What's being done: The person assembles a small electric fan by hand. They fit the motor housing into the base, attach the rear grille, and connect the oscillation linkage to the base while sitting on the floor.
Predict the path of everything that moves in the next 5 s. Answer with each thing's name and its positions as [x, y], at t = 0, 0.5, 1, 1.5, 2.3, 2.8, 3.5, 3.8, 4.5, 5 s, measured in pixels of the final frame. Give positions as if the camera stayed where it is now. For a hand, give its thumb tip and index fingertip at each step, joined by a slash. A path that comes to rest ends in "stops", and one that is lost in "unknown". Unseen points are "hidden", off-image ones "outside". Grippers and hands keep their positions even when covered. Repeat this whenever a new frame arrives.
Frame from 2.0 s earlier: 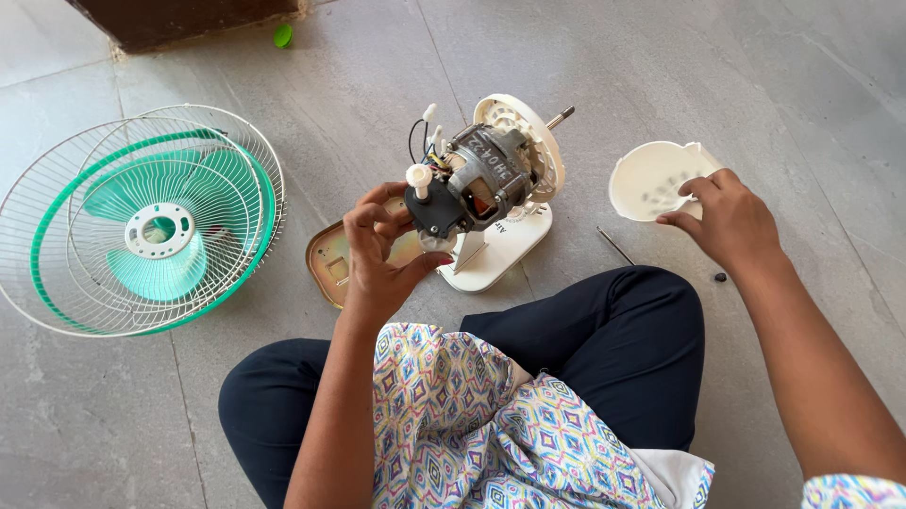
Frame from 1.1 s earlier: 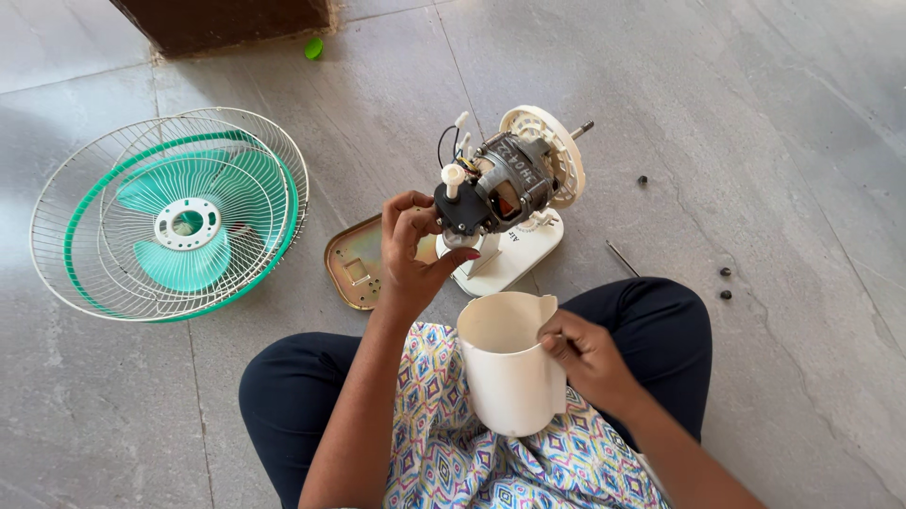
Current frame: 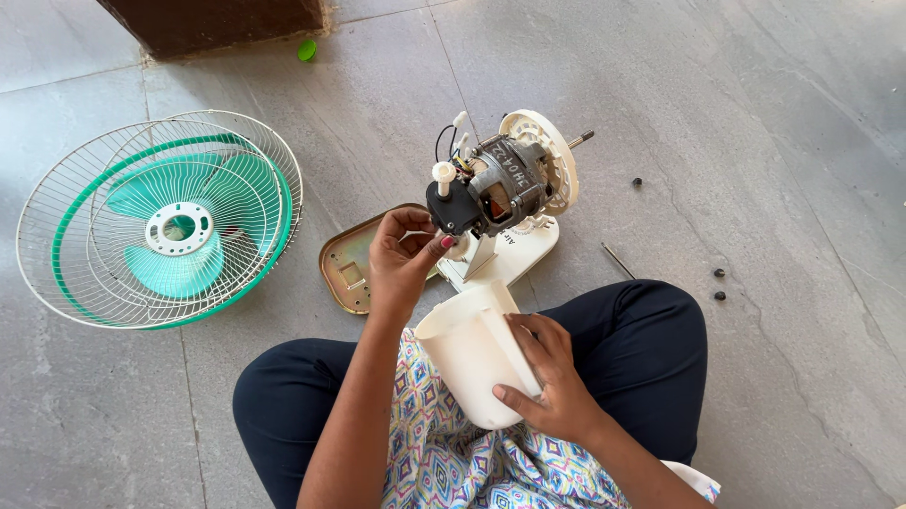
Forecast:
white plastic motor cover: [478, 356] [482, 354] [481, 356] [478, 366] [486, 329] [479, 319] [453, 308] [455, 301] [399, 277] [378, 253]
oscillation linkage with white disc: [452, 245] [453, 235] [453, 236] [454, 237] [449, 249] [450, 249] [510, 288] [510, 288] [478, 278] [458, 241]
left hand: [451, 239]/[430, 218] [447, 259]/[425, 209] [452, 250]/[430, 211] [453, 252]/[429, 198] [442, 257]/[426, 234] [444, 259]/[426, 234] [446, 265]/[432, 227] [463, 339]/[419, 224] [406, 333]/[389, 217] [406, 314]/[378, 200]
right hand: [496, 392]/[509, 320] [500, 398]/[510, 322] [499, 404]/[513, 326] [508, 412]/[515, 321] [523, 362]/[522, 314] [508, 365]/[520, 300] [482, 354]/[477, 298] [482, 352]/[476, 292] [502, 284]/[488, 267] [490, 252]/[474, 239]

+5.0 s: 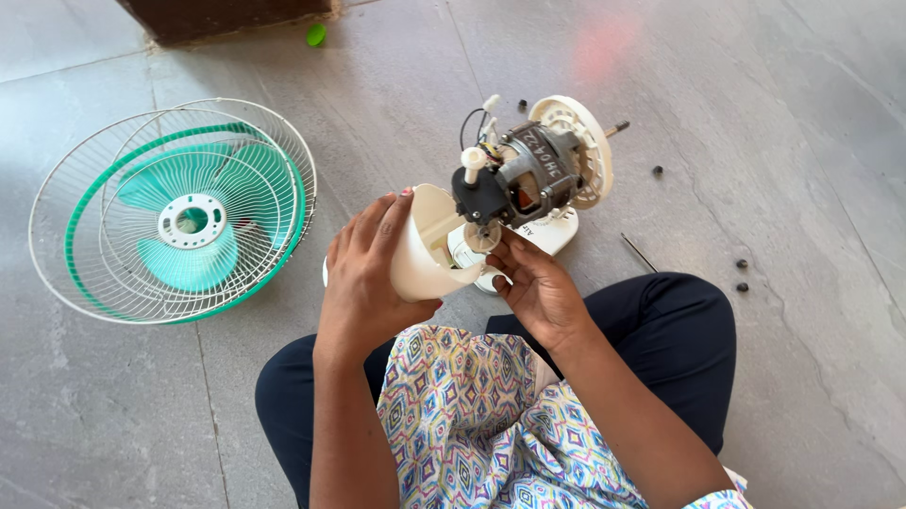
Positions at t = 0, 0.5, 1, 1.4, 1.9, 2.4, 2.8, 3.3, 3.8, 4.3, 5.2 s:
white plastic motor cover: [408, 249] [401, 246] [404, 256] [405, 253] [412, 256] [413, 254] [417, 251] [425, 247] [429, 240] [435, 241] [436, 246]
grey fan motor assembly: [535, 170] [533, 164] [522, 167] [513, 170] [521, 170] [516, 170] [515, 171] [522, 166] [524, 173] [517, 176] [518, 179]
oscillation linkage with white disc: [483, 235] [491, 226] [477, 231] [456, 222] [459, 217] [459, 222] [459, 224] [458, 220] [470, 230] [462, 240] [469, 254]
left hand: [435, 311]/[409, 194] [434, 298]/[385, 197] [446, 301]/[399, 198] [455, 299]/[393, 191] [459, 297]/[404, 193] [455, 297]/[446, 196] [458, 297]/[451, 198] [470, 289]/[411, 201] [472, 288]/[420, 190] [468, 296]/[425, 179] [465, 310]/[421, 194]
right hand: [518, 246]/[499, 232] [537, 253]/[511, 222] [528, 253]/[502, 214] [507, 257]/[493, 211] [513, 257]/[494, 208] [516, 265]/[489, 208] [509, 270]/[491, 207] [516, 272]/[501, 200] [524, 269]/[509, 213] [515, 245]/[499, 224] [509, 235]/[504, 229]

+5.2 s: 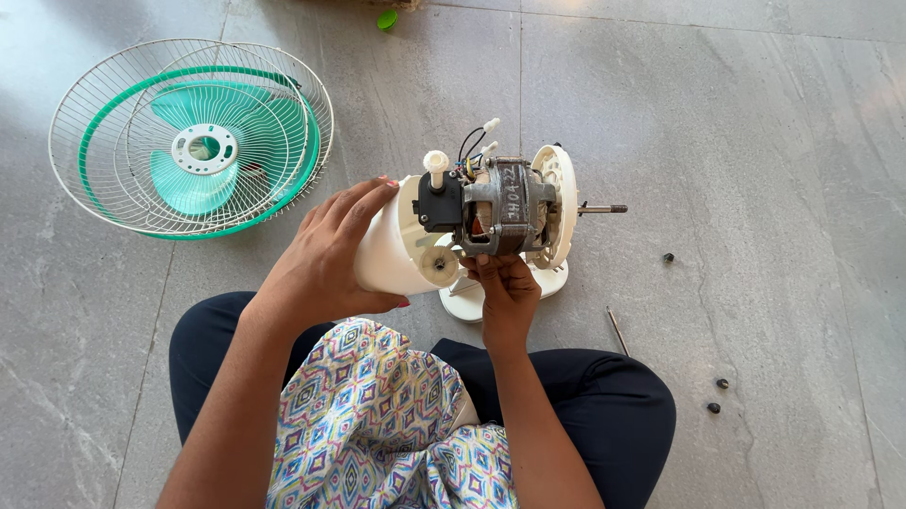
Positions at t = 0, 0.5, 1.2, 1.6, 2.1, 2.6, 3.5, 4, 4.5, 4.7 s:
white plastic motor cover: [394, 240] [387, 248] [383, 254] [382, 250] [379, 226] [381, 218] [391, 205] [378, 177] [388, 170] [405, 169]
oscillation linkage with white disc: [440, 264] [438, 271] [437, 267] [443, 240] [437, 233] [441, 235] [444, 223] [441, 217] hidden hidden
left hand: [403, 313]/[394, 187] [391, 314]/[378, 203] [391, 317]/[365, 214] [394, 312]/[366, 207] [391, 293]/[383, 131] [387, 282]/[436, 138] [408, 269]/[425, 131] [388, 248]/[430, 102] [399, 241]/[447, 105] [409, 236]/[471, 109]
right hand: [483, 260]/[482, 253] [472, 263]/[470, 253] [453, 281]/[455, 254] [464, 253]/[465, 249] [459, 248]/[460, 233] [454, 247]/[457, 231] [470, 253]/[469, 241] [470, 264]/[469, 247] [466, 261]/[464, 235] [467, 257]/[464, 233]

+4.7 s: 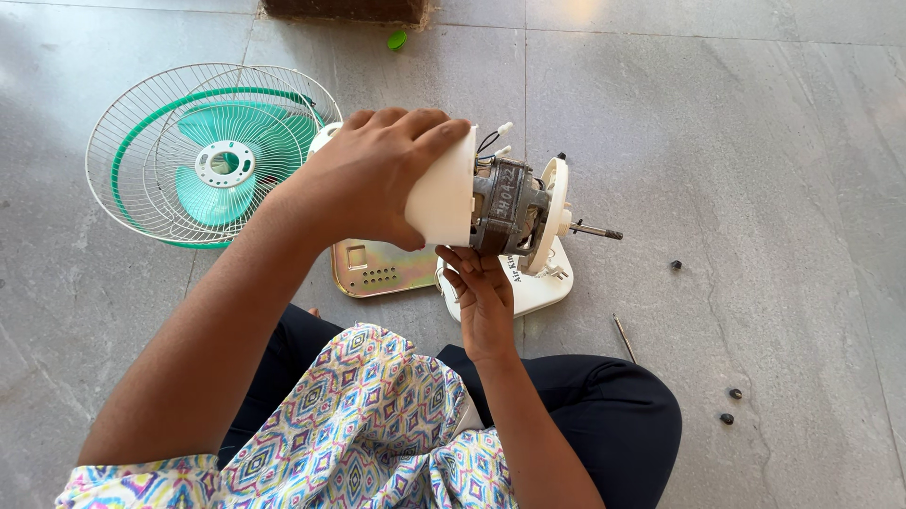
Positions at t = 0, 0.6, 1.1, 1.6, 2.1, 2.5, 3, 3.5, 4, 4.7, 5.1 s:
white plastic motor cover: [399, 181] [419, 182] [415, 179] [409, 179] [407, 181] [410, 180] [410, 188] [409, 206] [403, 193] [380, 198] [382, 202]
grey fan motor assembly: [500, 206] [506, 210] [505, 206] [498, 201] [499, 202] [502, 204] [506, 218] [504, 222] [503, 225] [496, 225] [522, 224]
left hand: [405, 245]/[461, 122] [416, 248]/[497, 136] [402, 255]/[494, 131] [393, 242]/[478, 126] [392, 248]/[482, 129] [404, 247]/[453, 133] [425, 258]/[445, 145] [367, 248]/[315, 158] [353, 225]/[333, 141] [311, 224]/[328, 153] [315, 225]/[336, 161]
right hand: [467, 266]/[464, 243] [467, 271]/[461, 237] [510, 266]/[477, 238] [460, 274]/[456, 235] [447, 275]/[455, 238] [448, 287]/[463, 256] [468, 292]/[509, 242] [434, 269]/[458, 170] [517, 233]/[553, 185] [509, 292]/[542, 270] [478, 284]/[482, 264]

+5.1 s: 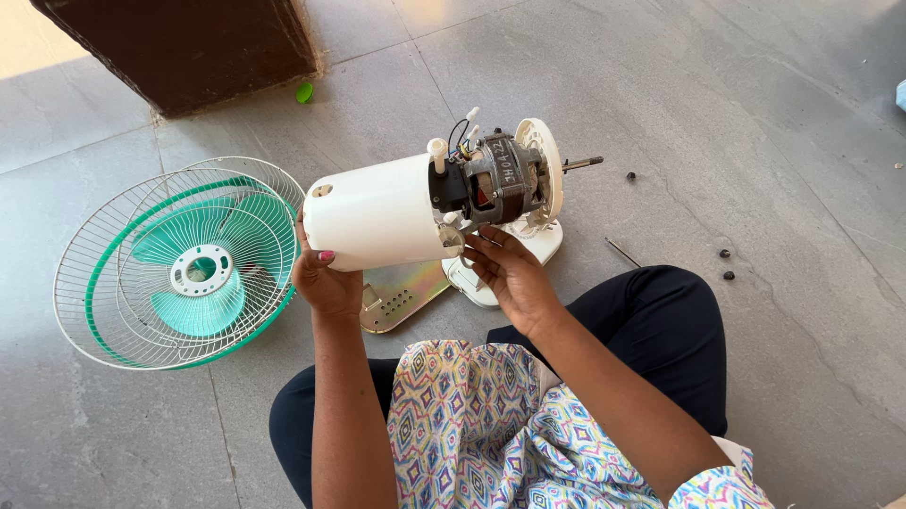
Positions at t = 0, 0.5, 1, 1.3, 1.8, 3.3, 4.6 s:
oscillation linkage with white disc: [452, 239] [449, 222] [449, 215] [450, 216] [449, 218] [461, 230] [447, 219]
left hand: [330, 257]/[316, 199] [324, 254]/[307, 198] [333, 251]/[324, 200] [338, 249]/[320, 201] [336, 251]/[324, 197] [340, 249]/[304, 182] [330, 259]/[302, 195]
right hand: [488, 245]/[480, 231] [484, 240]/[475, 217] [476, 245]/[468, 217] [475, 246]/[471, 218] [475, 261]/[485, 227] [480, 270]/[494, 223] [512, 265]/[484, 222]

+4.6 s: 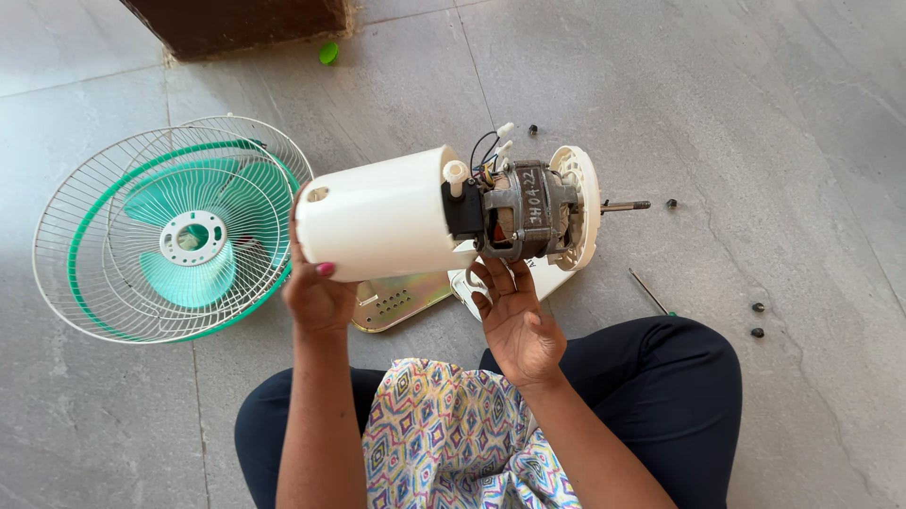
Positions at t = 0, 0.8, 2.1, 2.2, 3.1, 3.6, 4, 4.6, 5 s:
white plastic motor cover: [379, 216] [400, 222] [399, 227] [402, 226] [410, 219] [405, 216] [413, 213] [403, 211] [401, 208]
grey fan motor assembly: [522, 209] [519, 208] [501, 221] stops
left hand: [329, 271]/[309, 188] [346, 263]/[366, 215] [355, 264]/[373, 222] [358, 265]/[374, 221] [359, 253]/[375, 211] [350, 252]/[357, 200] [357, 236]/[373, 203] [345, 231]/[360, 202] [343, 229]/[366, 200]
right hand: [529, 317]/[506, 253] [501, 315]/[498, 258] [546, 404]/[509, 362] [540, 314]/[509, 273] [474, 174]/[460, 170] [481, 178]/[486, 141] [498, 170]/[484, 163] [468, 158]/[477, 153] [470, 159]/[455, 156]

